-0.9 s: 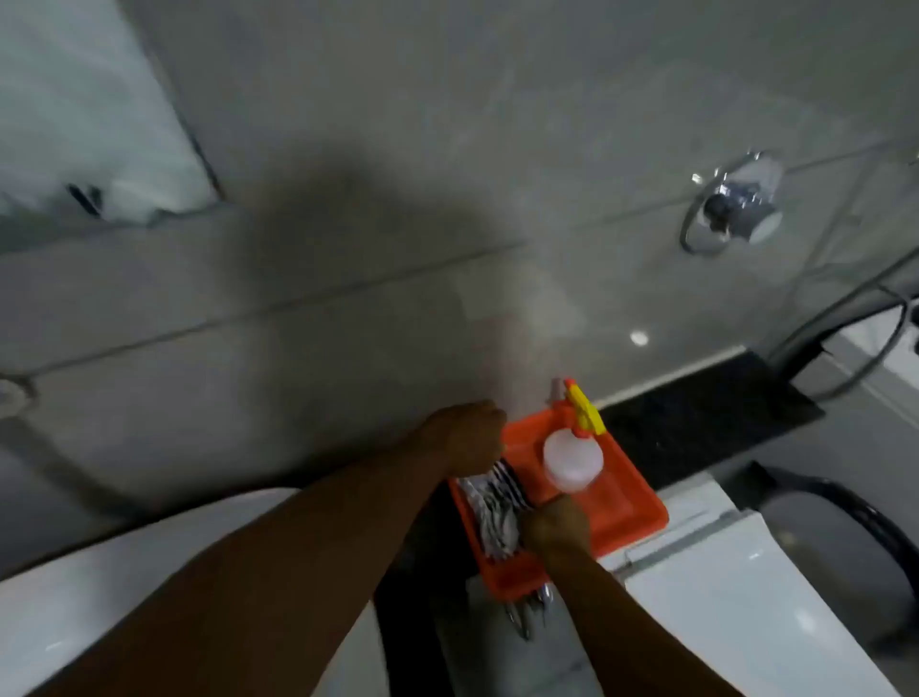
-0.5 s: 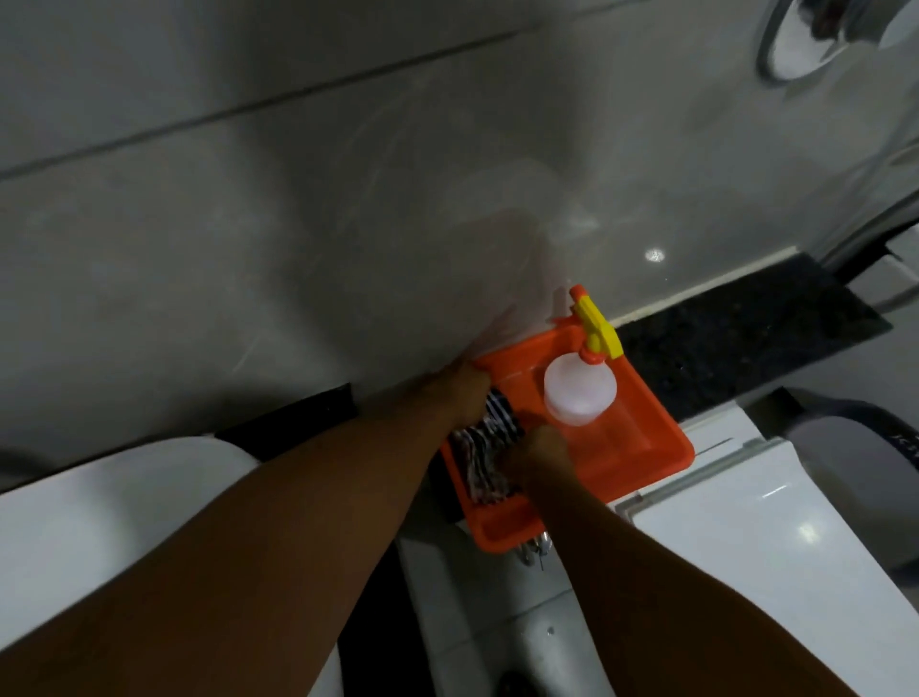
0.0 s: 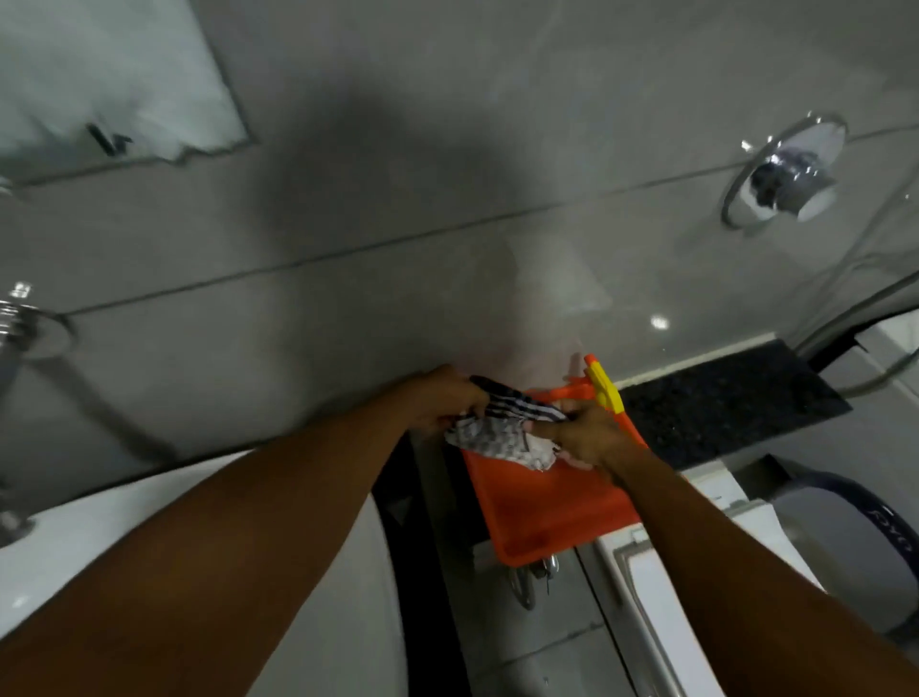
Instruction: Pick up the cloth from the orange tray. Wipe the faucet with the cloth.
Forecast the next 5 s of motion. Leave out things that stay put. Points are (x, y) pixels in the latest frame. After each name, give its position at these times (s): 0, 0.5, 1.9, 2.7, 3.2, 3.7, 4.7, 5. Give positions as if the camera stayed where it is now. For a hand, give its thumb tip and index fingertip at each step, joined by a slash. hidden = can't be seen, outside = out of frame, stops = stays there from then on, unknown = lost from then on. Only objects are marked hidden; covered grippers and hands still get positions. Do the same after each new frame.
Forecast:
black and white checkered cloth: (507, 427) (153, 339) (10, 360) (8, 382) (7, 395) (8, 385) outside (114, 638)
left hand: (477, 417)/(477, 414) (54, 306)/(40, 331) (6, 329)/(37, 342) unknown
right hand: (527, 429)/(535, 422) (217, 306)/(205, 308) (181, 301)/(117, 203) (169, 294)/(135, 200) (177, 297)/(146, 205) (174, 300)/(141, 203) (177, 336)/(136, 218) (21, 594)/(91, 588)

